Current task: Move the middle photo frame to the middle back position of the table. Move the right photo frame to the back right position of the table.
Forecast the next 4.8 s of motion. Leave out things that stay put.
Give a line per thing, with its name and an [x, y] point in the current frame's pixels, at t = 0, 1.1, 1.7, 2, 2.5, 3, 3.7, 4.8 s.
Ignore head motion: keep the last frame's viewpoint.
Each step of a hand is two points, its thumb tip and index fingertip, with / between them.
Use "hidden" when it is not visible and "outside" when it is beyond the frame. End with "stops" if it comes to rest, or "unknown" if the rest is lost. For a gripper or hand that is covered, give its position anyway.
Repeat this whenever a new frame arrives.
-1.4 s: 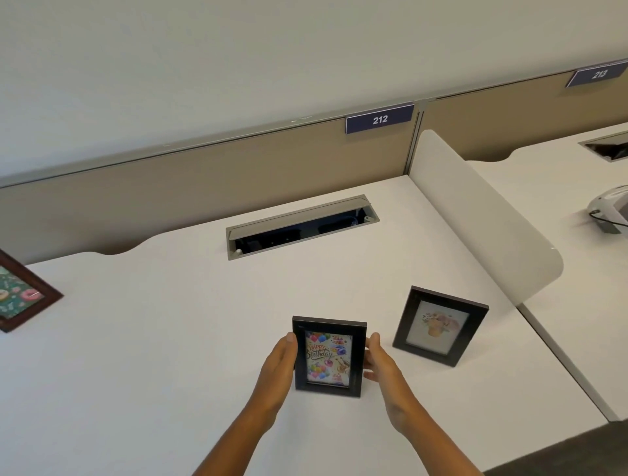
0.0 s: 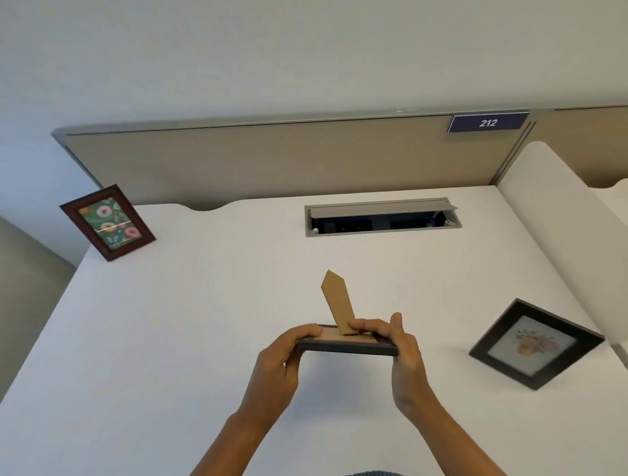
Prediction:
black photo frame with birthday picture: [347, 341] [281, 243] [281, 210] stops
left hand: [299, 347]/[316, 328] [253, 230]/[253, 221] [257, 198]/[254, 190] [257, 196]/[254, 189] [256, 198]/[253, 192] [267, 239]/[250, 225] [352, 343]/[335, 307] [490, 359]/[466, 326]
right hand: [400, 311]/[352, 320] [312, 205]/[294, 220] [306, 178]/[290, 195] [303, 175]/[291, 189] [304, 180]/[290, 197] [318, 204]/[316, 219] [385, 348]/[392, 325] [587, 372]/[576, 360]

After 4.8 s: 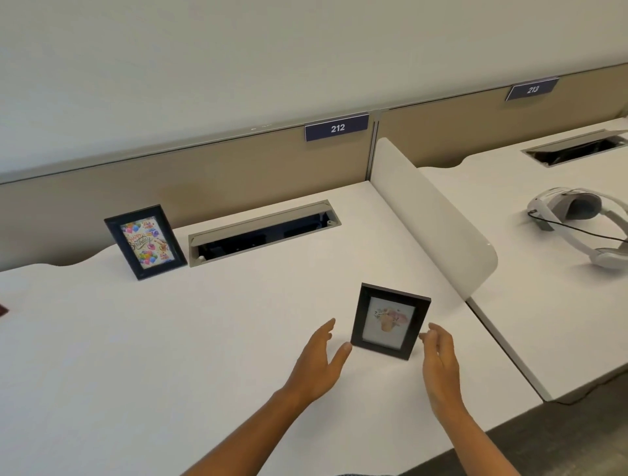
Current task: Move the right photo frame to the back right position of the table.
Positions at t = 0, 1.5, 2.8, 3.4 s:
black photo frame with flower pot picture: [389, 322] [368, 311] [365, 242] [363, 191]
left hand: [349, 345]/[334, 319] [323, 310]/[335, 297] [341, 232]/[341, 226] [344, 185]/[342, 180]
right hand: [429, 333]/[426, 324] [400, 303]/[368, 303] [393, 205]/[376, 220] [382, 161]/[377, 172]

